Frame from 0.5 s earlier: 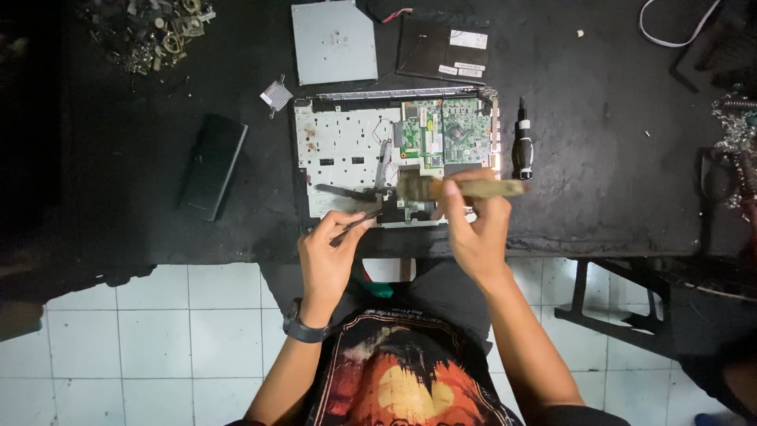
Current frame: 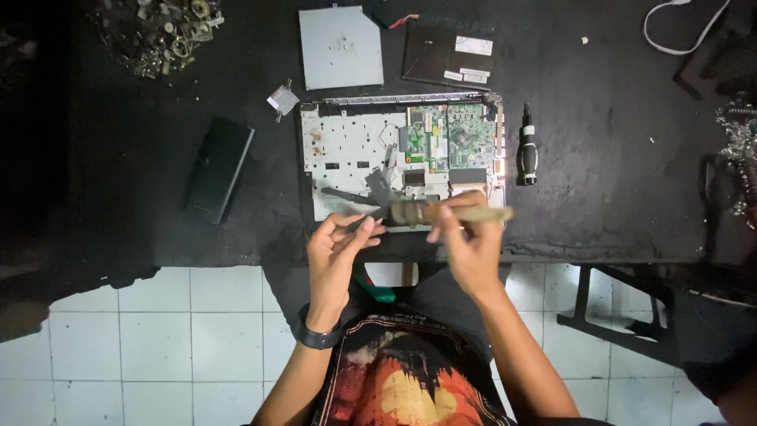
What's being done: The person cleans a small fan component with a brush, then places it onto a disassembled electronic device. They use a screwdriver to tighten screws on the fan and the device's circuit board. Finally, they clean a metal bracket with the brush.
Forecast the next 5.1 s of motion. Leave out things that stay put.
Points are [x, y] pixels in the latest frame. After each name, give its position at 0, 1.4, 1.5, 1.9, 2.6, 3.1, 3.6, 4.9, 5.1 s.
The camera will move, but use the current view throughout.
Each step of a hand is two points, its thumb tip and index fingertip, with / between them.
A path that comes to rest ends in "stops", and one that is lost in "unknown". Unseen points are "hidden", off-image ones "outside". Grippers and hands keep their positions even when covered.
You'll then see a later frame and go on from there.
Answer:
wooden-handled brush: [447, 214] [396, 175] [375, 190] [375, 198] [458, 211] [464, 190] [479, 198] [422, 233] [418, 240]
L-shaped dark metal bracket: [389, 174] [389, 174] [389, 174] [389, 174] [389, 174] [384, 181] [374, 186] [397, 196] [395, 199]
black flat ribbon cable: [380, 196] [346, 218] [348, 217] [345, 191] [425, 198] [442, 183] [445, 178] stops
left hand: [373, 221]/[366, 225] [343, 250]/[330, 240] [334, 247]/[335, 238] [335, 226]/[324, 214] [410, 231]/[397, 206] [371, 210]/[367, 203] [349, 220]/[367, 212] [358, 226]/[389, 226] [349, 227]/[387, 223]
right hand: [443, 207]/[440, 207] [406, 193]/[395, 169] [380, 209]/[374, 181] [383, 203]/[381, 189] [425, 213]/[431, 206] [451, 193]/[457, 201] [483, 178]/[455, 171] [398, 231]/[409, 226] [393, 239]/[400, 236]

